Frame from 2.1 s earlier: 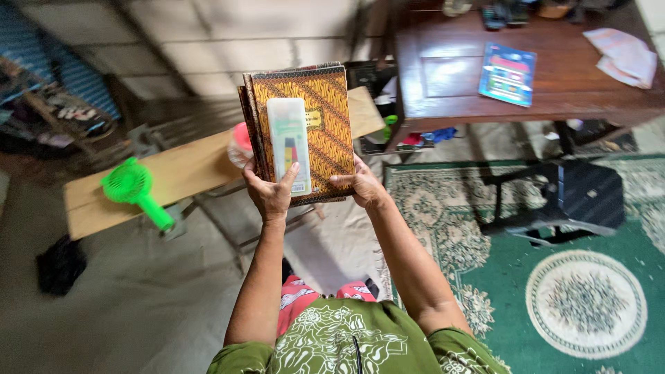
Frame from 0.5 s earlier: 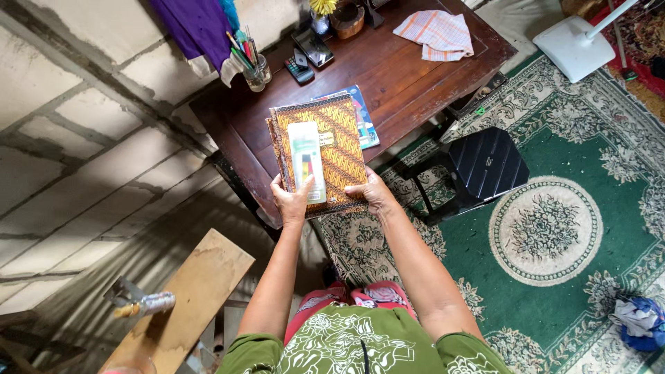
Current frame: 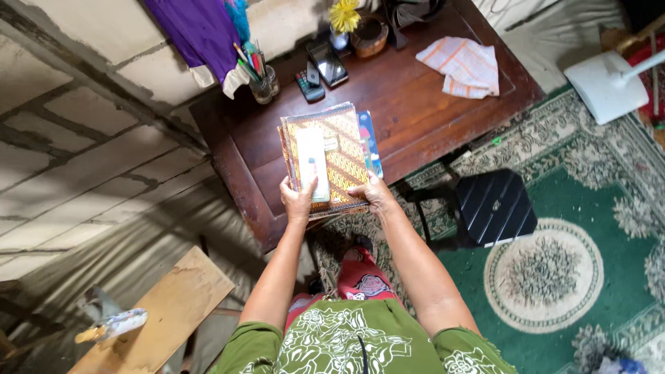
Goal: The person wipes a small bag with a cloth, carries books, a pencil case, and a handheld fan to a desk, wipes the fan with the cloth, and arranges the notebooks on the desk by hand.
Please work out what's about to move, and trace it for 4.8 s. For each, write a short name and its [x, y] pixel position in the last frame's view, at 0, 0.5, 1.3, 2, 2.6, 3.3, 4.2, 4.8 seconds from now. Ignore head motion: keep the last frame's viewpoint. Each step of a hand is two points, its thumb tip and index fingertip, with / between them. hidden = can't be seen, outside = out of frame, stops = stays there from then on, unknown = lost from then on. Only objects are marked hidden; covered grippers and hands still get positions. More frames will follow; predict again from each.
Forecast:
stack of orange batik notebooks: [325, 162] [343, 143] stops
translucent plastic pencil case: [313, 164] [332, 145] [349, 132] [405, 104] [406, 107] [402, 101] stops
left hand: [315, 180]/[290, 178] [337, 167]/[310, 155] [344, 154]/[338, 140] [401, 122]/[395, 112] [389, 122]/[377, 118] [334, 178]/[326, 172] [305, 251]/[297, 244] [281, 330]/[272, 323]
right hand: [349, 191]/[352, 172] [369, 161]/[377, 138] [356, 159]/[358, 138] [411, 127]/[412, 109] [408, 118]/[409, 106] [362, 163]/[360, 154] [322, 225]/[314, 217] [290, 290]/[280, 285]

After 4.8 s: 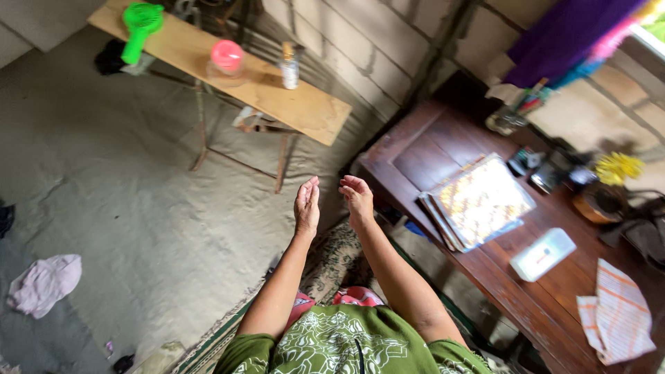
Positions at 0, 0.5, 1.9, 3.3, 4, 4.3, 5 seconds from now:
green handheld fan: [140, 26] [140, 26] [140, 26] [170, 29] [184, 4] outside [284, 112]
left hand: [315, 186]/[316, 179] [225, 181]/[227, 173] [140, 68]/[139, 66] [163, 37]/[162, 34] [179, 16]/[176, 7] [192, 11]/outside [278, 102]/[282, 127]
right hand: [343, 188]/[345, 179] [264, 172]/[265, 164] [191, 61]/[192, 59] [178, 40]/[193, 35] [190, 16]/[213, 15] [206, 14]/[221, 13] [305, 123]/[326, 126]

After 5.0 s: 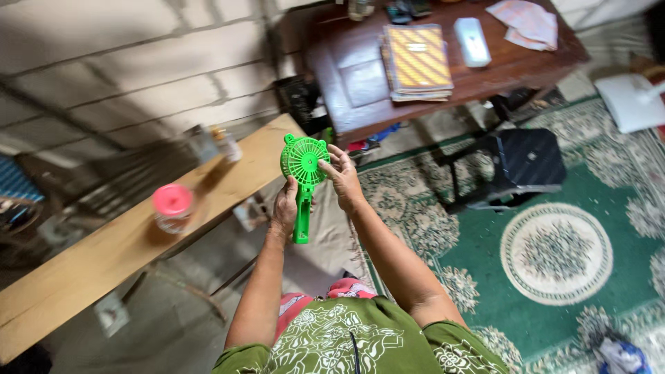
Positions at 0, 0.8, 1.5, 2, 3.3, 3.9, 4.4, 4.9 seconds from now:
green handheld fan: [306, 173] [409, 116] [457, 79] [512, 51] outside outside outside outside
left hand: [289, 177]/[308, 187] [390, 120]/[391, 111] [433, 86]/[432, 87] [475, 57]/[475, 63] [450, 10]/[450, 15] outside outside outside
right hand: [321, 161]/[328, 145] [421, 120]/[435, 111] [470, 91]/[473, 90] [519, 58]/[518, 59] outside outside outside outside

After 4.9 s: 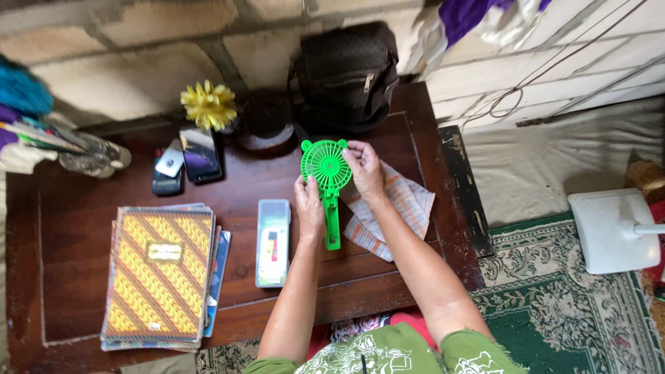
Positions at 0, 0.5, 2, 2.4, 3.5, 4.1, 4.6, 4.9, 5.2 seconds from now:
green handheld fan: [327, 179] [324, 208] [320, 242] [321, 244] [312, 226] [328, 213] [350, 225] [342, 246] [342, 237]
white and orange checked cloth: [400, 211] [384, 207] [338, 210] [336, 210] [322, 199] [361, 190] [379, 207] [366, 211] [363, 198]
left hand: [310, 178]/[312, 171] [307, 210]/[308, 201] [341, 264]/[303, 229] [342, 261]/[301, 228] [314, 259]/[311, 237] [329, 250]/[309, 224] [343, 250]/[330, 230] [348, 267]/[336, 242] [348, 270]/[337, 245]
right hand: [346, 152]/[348, 144] [358, 207]/[366, 178] [317, 206]/[311, 188] [319, 213]/[313, 193] [327, 185]/[319, 177] [378, 184]/[369, 173] [380, 198]/[376, 187] [352, 218]/[348, 205] [348, 197]/[342, 184]

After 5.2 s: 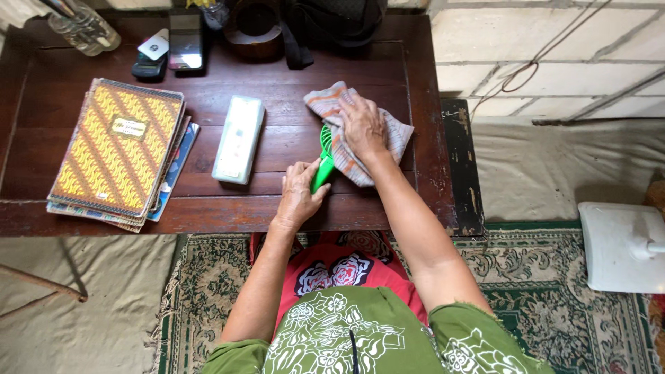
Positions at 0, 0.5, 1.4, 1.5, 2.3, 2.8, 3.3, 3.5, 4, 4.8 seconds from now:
green handheld fan: [326, 151] [323, 157] [324, 135] [323, 134] [313, 115] [312, 139] [313, 144] [319, 134] [306, 124] [304, 110]
white and orange checked cloth: [359, 133] [350, 138] [345, 142] [343, 135] [331, 136] [351, 132] [342, 130] [368, 129] [389, 128] [389, 128]
left hand: [327, 187]/[320, 158] [325, 186]/[318, 158] [320, 176]/[313, 154] [320, 175]/[312, 155] [311, 160]/[303, 139] [311, 171]/[302, 148] [313, 172]/[305, 148] [313, 174]/[304, 152] [306, 171]/[290, 149] [292, 132]/[279, 113]
right hand: [340, 115]/[336, 104] [328, 122]/[325, 111] [356, 121]/[365, 107] [361, 114]/[360, 104] [333, 111]/[329, 112] [322, 122]/[326, 99] [318, 124]/[314, 106] [348, 104]/[351, 90] [322, 130]/[333, 105] [317, 134]/[337, 88]

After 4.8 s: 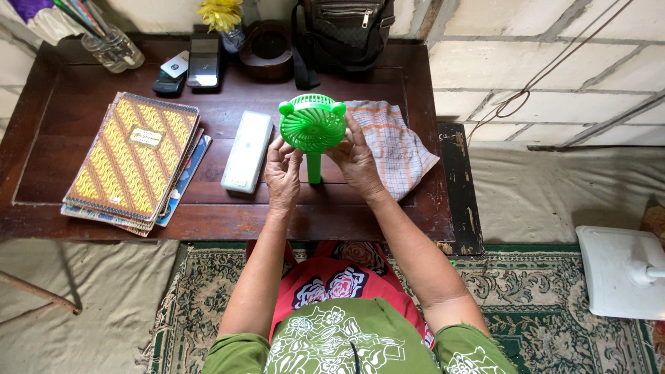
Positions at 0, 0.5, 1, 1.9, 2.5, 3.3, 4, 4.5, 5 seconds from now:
green handheld fan: [313, 129] [320, 117] [343, 80] [425, 15] [425, 2] outside outside stops
left hand: [301, 149]/[289, 131] [307, 147]/[299, 130] [332, 126]/[320, 96] [354, 89]/[345, 66] [353, 84]/[343, 67] [349, 87]/[342, 70] [324, 116]/[317, 96] [269, 148]/[258, 129] [245, 173]/[232, 157]
right hand: [324, 152]/[344, 110] [316, 171]/[323, 143] [338, 133]/[348, 106] [405, 66]/[427, 46] [405, 55]/[422, 25] [400, 57]/[420, 29] [366, 95]/[371, 83] [308, 129]/[309, 116] [271, 158]/[278, 140]

